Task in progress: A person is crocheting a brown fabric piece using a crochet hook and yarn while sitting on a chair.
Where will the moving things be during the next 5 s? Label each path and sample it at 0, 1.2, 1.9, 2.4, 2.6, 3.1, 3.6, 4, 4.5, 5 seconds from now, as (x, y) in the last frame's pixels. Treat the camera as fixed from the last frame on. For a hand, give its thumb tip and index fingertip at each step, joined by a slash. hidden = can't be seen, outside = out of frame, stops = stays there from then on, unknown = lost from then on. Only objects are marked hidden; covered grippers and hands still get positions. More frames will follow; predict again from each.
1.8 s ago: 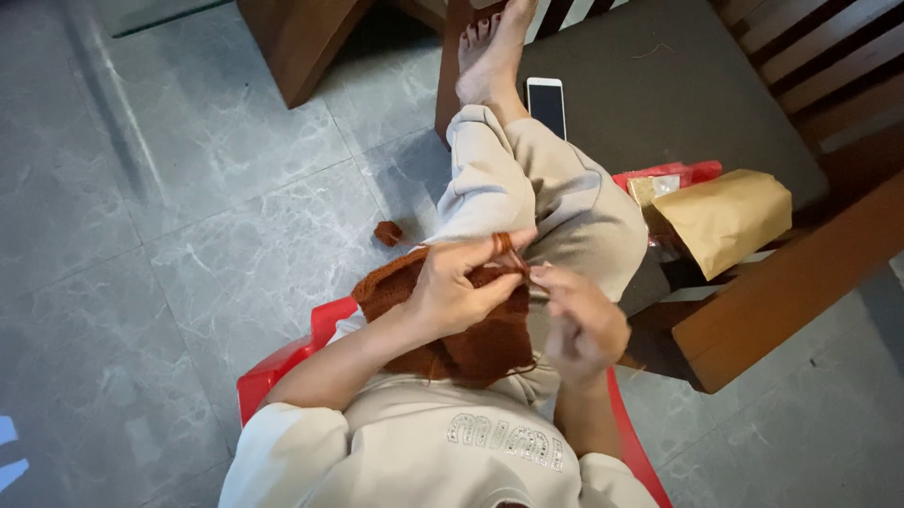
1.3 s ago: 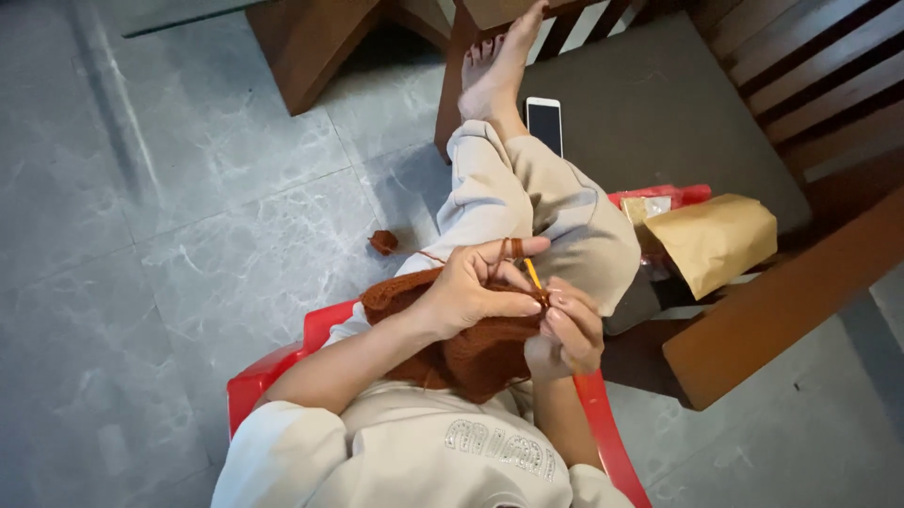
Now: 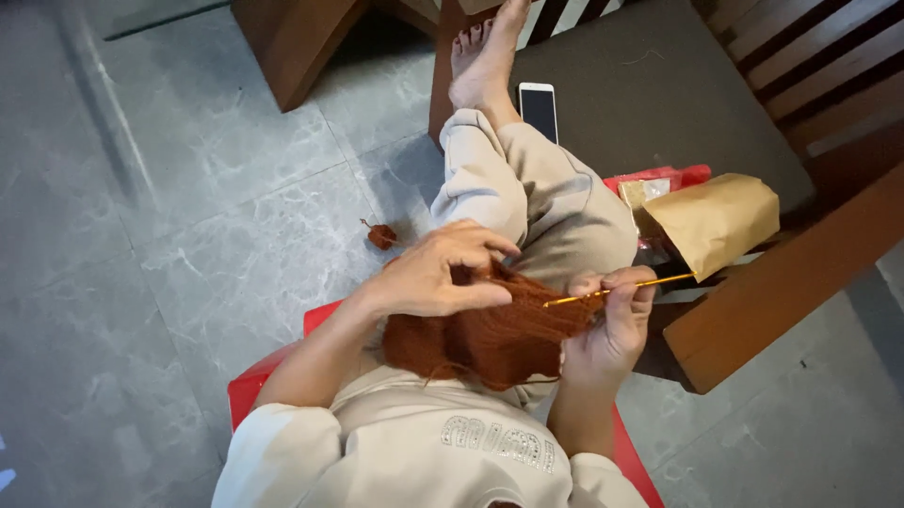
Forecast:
brown crocheted fabric piece: (487, 333) (470, 338) (465, 343) (443, 324) (436, 318) (459, 339) (428, 307) (464, 339) stops
gold crochet hook: (619, 288) (620, 317) (613, 292) (630, 305) (630, 330) (580, 298) (558, 312) (603, 300) (639, 325) (626, 303)
left hand: (509, 298)/(480, 293) (539, 305)/(533, 193) (525, 309)/(547, 243) (539, 313)/(550, 242) (535, 304)/(547, 247) (533, 301)/(539, 235) (545, 298)/(533, 221) (539, 298)/(534, 220) (536, 297)/(544, 240) (512, 314)/(547, 275)
right hand: (631, 285)/(615, 291) (618, 325)/(608, 311) (619, 294)/(605, 292) (633, 310)/(617, 304) (621, 330)/(613, 320) (576, 294)/(574, 295) (530, 307)/(550, 316) (604, 301)/(598, 295) (629, 319)/(629, 315) (614, 304)/(614, 303)

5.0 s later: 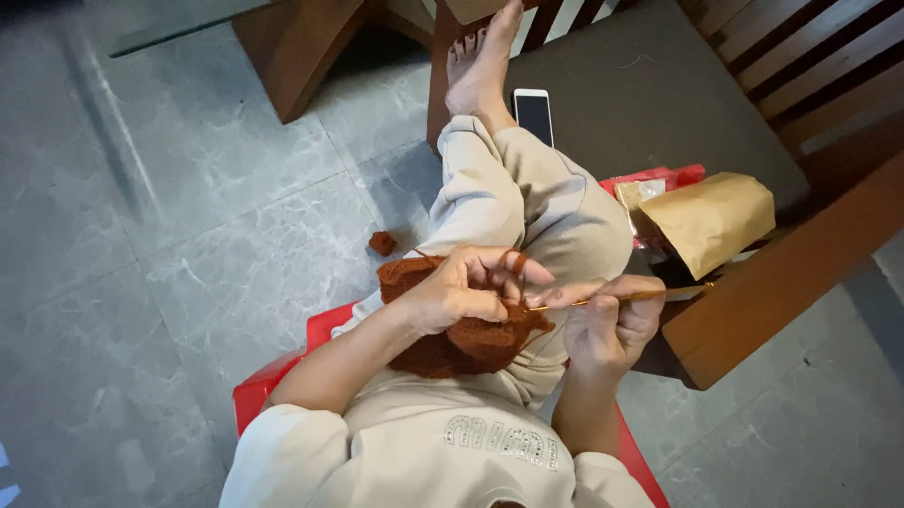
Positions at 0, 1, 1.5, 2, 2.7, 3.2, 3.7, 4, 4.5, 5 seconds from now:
brown crocheted fabric piece: (463, 337) (457, 342) (433, 306) (474, 329) (469, 337) (417, 296) (415, 296) (416, 297) (462, 338) (458, 342)
gold crochet hook: (619, 298) (619, 295) (596, 299) (604, 280) (583, 273) (628, 283) (626, 320) (558, 341) (600, 331) (610, 306)
left hand: (508, 312)/(541, 273) (537, 312)/(545, 253) (563, 313)/(561, 232) (494, 303)/(532, 206) (553, 298)/(525, 182) (534, 301)/(540, 224) (529, 290)/(539, 229) (529, 272)/(509, 196) (529, 315)/(529, 214) (536, 312)/(546, 233)
right hand: (607, 299)/(607, 298) (612, 296)/(610, 296) (587, 299)/(595, 299) (616, 274)/(610, 276) (620, 281)/(609, 274) (634, 287)/(630, 285) (591, 310)/(587, 319) (525, 311)/(531, 309) (586, 342)/(578, 315) (611, 307)/(609, 305)

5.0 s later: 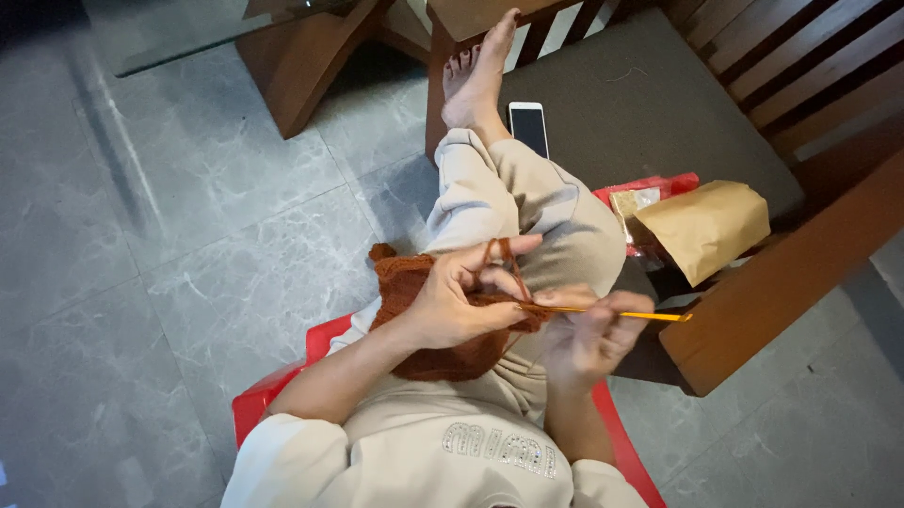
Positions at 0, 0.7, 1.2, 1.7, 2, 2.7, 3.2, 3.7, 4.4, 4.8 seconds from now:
brown crocheted fabric piece: (455, 349) (421, 304) (456, 345) (453, 346) (451, 349) (457, 342) (467, 329) (426, 305) stops
gold crochet hook: (605, 312) (541, 292) (606, 326) (614, 311) (618, 330) (596, 295) (582, 284) (584, 305) (586, 300) (593, 305)
left hand: (531, 318)/(540, 241) (533, 301)/(527, 232) (528, 297)/(527, 231) (526, 320)/(547, 275) (528, 307)/(545, 271) (517, 319)/(532, 279) (488, 286)/(485, 304) (544, 297)/(486, 192) (541, 300)/(512, 203) (539, 298)/(511, 203)
right hand: (605, 313)/(603, 311) (526, 305)/(550, 314) (603, 324)/(604, 324) (604, 308)/(610, 317) (603, 321)/(607, 328) (600, 294)/(599, 295) (614, 280)/(610, 286) (583, 303)/(593, 307) (591, 304)/(590, 303) (601, 312)/(600, 305)

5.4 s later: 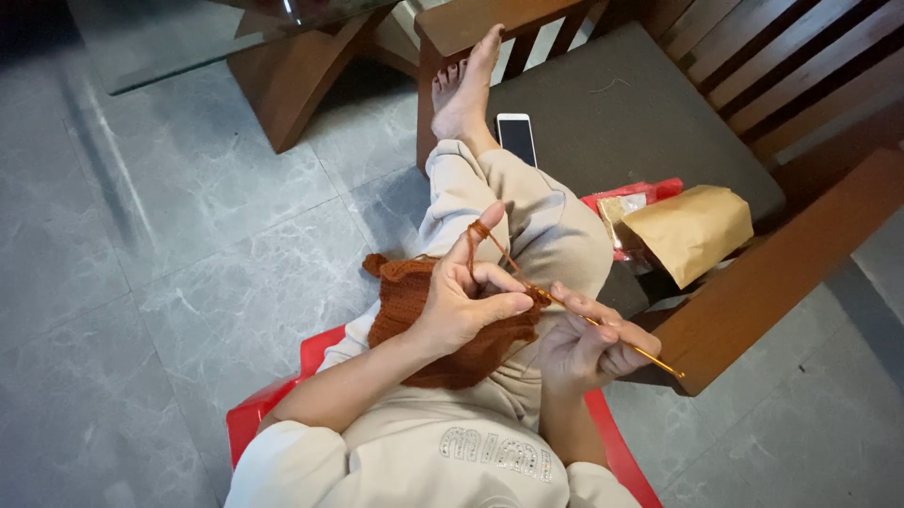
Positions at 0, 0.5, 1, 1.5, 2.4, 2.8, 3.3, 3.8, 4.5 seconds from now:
brown crocheted fabric piece: (418, 313) (450, 346) (451, 349) (421, 314) (424, 309) (423, 313) (419, 312) stops
gold crochet hook: (607, 332) (615, 318) (621, 336) (609, 331) (566, 308) (607, 322) (617, 351) (577, 365) (587, 359)
left hand: (528, 303)/(498, 209) (518, 322)/(540, 247) (533, 323)/(518, 216) (532, 316)/(509, 212) (533, 303)/(499, 218) (530, 305)/(490, 209) (529, 311)/(510, 210) (527, 295)/(506, 224) (524, 289)/(488, 204)
right hand: (614, 335)/(613, 330) (612, 318)/(611, 319) (614, 332)/(616, 335) (603, 328)/(609, 330) (564, 319)/(560, 308) (618, 328)/(618, 325) (616, 353)/(611, 349) (581, 356)/(567, 318) (549, 346)/(555, 333)

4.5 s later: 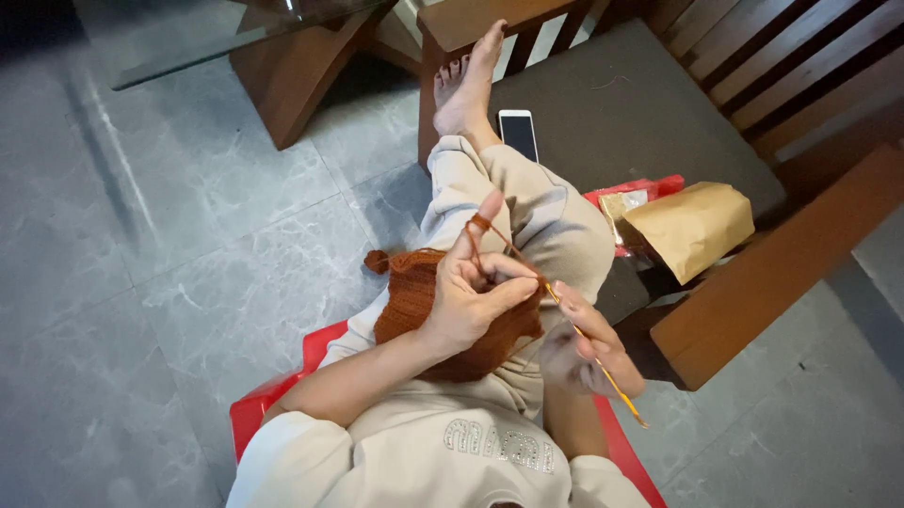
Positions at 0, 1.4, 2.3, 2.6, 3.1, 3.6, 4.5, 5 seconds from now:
brown crocheted fabric piece: (421, 306) (335, 356) (364, 323) stops
gold crochet hook: (593, 353) (427, 260) (494, 268) (487, 275) (500, 272) (500, 275) (507, 280) (522, 314)
left hand: (531, 283)/(495, 198) (392, 256)/(351, 229) (466, 278)/(405, 220) (456, 275)/(395, 224) (470, 273)/(419, 213) (466, 273)/(412, 217) (457, 270)/(395, 212) (458, 268)/(408, 212)
right hand: (555, 341)/(561, 327) (406, 274)/(411, 265) (477, 269)/(485, 259) (471, 273)/(478, 271) (492, 274)/(492, 270) (496, 282)/(493, 271) (522, 299)/(509, 284) (524, 327)/(517, 307)

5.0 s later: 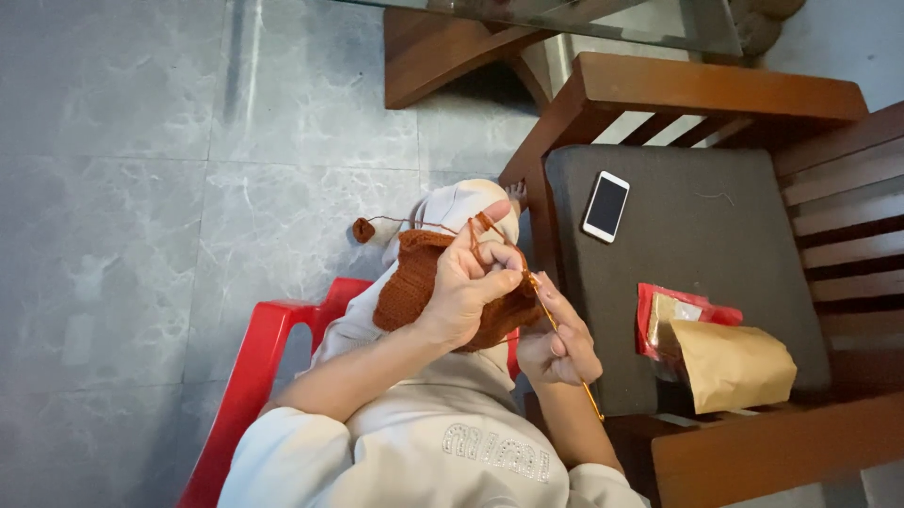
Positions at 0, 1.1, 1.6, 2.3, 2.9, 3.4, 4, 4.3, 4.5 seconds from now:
gold crochet hook: (565, 346) (615, 320) (618, 329) (611, 311) (636, 299) (619, 306) (533, 280) hidden hidden
left hand: (525, 276)/(504, 205) (513, 308)/(550, 250) (518, 307)/(550, 261) (513, 319)/(543, 279) (528, 312)/(534, 273) (524, 297)/(526, 277) (517, 280)/(526, 276) stops
right hand: (561, 358)/(563, 338) (615, 320)/(593, 323) (614, 335)/(579, 336) (616, 316)/(599, 312) (645, 301)/(627, 304) (623, 304)/(607, 309) (533, 284)/(530, 276) stops

